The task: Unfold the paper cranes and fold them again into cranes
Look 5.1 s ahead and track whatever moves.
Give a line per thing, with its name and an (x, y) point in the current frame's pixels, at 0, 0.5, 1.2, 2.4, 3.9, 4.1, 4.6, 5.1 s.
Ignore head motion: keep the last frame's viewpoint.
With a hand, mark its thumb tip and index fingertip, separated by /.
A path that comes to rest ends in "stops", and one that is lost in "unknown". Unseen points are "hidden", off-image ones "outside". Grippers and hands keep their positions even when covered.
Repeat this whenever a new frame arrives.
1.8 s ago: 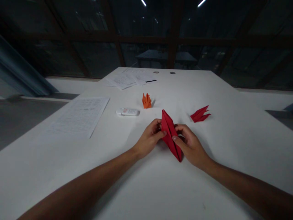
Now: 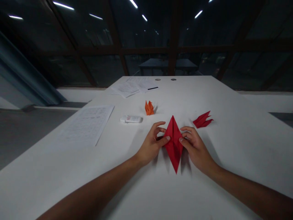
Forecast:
red paper crane: (174, 144) (173, 146) (175, 149) (171, 141) (172, 138) stops
left hand: (171, 136)/(165, 123) (169, 135)/(170, 126) (168, 138)/(172, 128) (165, 132)/(165, 136) (166, 138)/(165, 131) (165, 136)/(166, 136) (160, 130)/(159, 131) (161, 131)/(166, 132)
right hand: (179, 137)/(179, 131) (180, 142)/(174, 129) (179, 140)/(180, 136) (180, 139)/(182, 141) (180, 141)/(183, 135) (181, 140)/(184, 134) (186, 135)/(187, 133) (189, 138)/(186, 141)

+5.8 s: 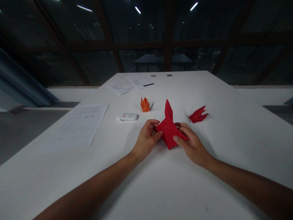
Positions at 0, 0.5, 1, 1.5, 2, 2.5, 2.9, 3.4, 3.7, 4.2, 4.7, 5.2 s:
red paper crane: (170, 129) (166, 138) (169, 142) (173, 143) (171, 140) (171, 142) (172, 143) (170, 141) (168, 139) (169, 140) (175, 134) (173, 135)
left hand: (164, 132)/(159, 125) (161, 125)/(166, 130) (166, 132)/(161, 117) (170, 138)/(167, 131) (165, 136)/(168, 124) (159, 139)/(170, 134) (162, 139)/(173, 134) (163, 137)/(169, 129) (163, 134)/(166, 126) (163, 135)/(168, 124) (163, 140)/(174, 129) (176, 145)/(175, 136)
right hand: (175, 136)/(172, 134) (170, 149)/(162, 138) (174, 138)/(171, 128) (177, 133)/(175, 126) (173, 140)/(171, 128) (176, 142)/(170, 128) (181, 136)/(172, 131) (177, 142)/(171, 132) (175, 145)/(169, 130) (177, 137)/(177, 137) (180, 131)/(181, 132) (176, 134)/(178, 135)

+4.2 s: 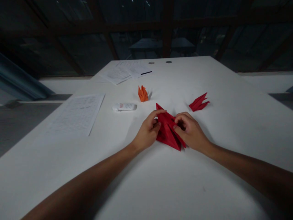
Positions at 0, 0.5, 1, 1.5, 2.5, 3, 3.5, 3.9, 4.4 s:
red paper crane: (168, 129) (173, 123) (171, 124) stops
left hand: (161, 123)/(166, 113) (162, 128)/(173, 117) (174, 134)/(174, 125) (172, 143)/(173, 125) (170, 129)/(173, 123) (172, 130)/(173, 126) (168, 128)/(170, 126) (169, 128)/(170, 123) (170, 127)/(168, 122)
right hand: (176, 126)/(176, 125) (179, 120)/(180, 120) (175, 123)/(177, 123) (177, 122)/(177, 123) (177, 122)/(177, 123) (176, 122)/(177, 123) (176, 122)/(176, 123) (176, 122)/(177, 123) (177, 121)/(179, 122)

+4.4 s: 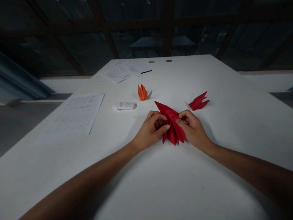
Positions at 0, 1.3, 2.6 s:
left hand: (169, 126)/(168, 121) (165, 126)/(166, 123) (151, 120)/(158, 115)
right hand: (177, 120)/(178, 120) (176, 120)/(178, 120) (183, 116)/(185, 116)

